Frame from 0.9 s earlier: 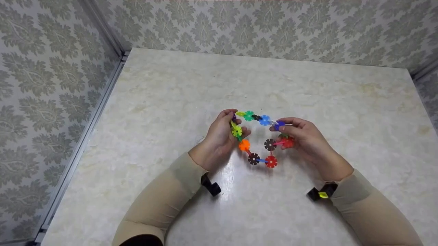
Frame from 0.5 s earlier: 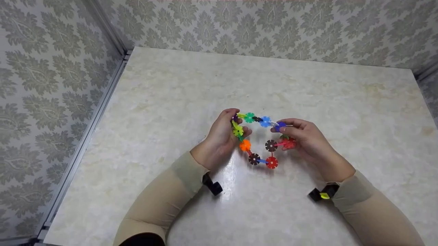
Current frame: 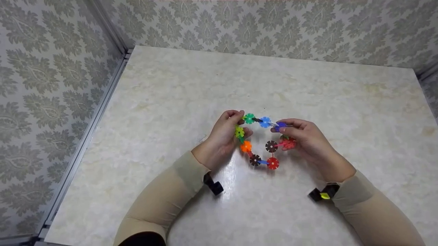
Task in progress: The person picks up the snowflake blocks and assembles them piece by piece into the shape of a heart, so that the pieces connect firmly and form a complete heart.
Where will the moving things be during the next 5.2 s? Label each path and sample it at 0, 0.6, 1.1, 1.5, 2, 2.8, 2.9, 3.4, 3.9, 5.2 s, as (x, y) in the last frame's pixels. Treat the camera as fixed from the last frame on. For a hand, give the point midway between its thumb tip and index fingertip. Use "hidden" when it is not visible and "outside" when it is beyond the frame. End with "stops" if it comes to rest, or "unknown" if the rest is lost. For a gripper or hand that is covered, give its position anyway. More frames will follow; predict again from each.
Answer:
multicolored snowflake block heart: (262, 139) (264, 138) (265, 137) (264, 137) (265, 136) (268, 120) (269, 119) (274, 115) (271, 110) hidden
left hand: (238, 112) (239, 114) (240, 113) (242, 115) (242, 116) (239, 116) (239, 116) (250, 122) (247, 121) unknown
right hand: (273, 125) (275, 120) (278, 118) (277, 117) (277, 114) (283, 103) (284, 101) (285, 91) (276, 83) unknown

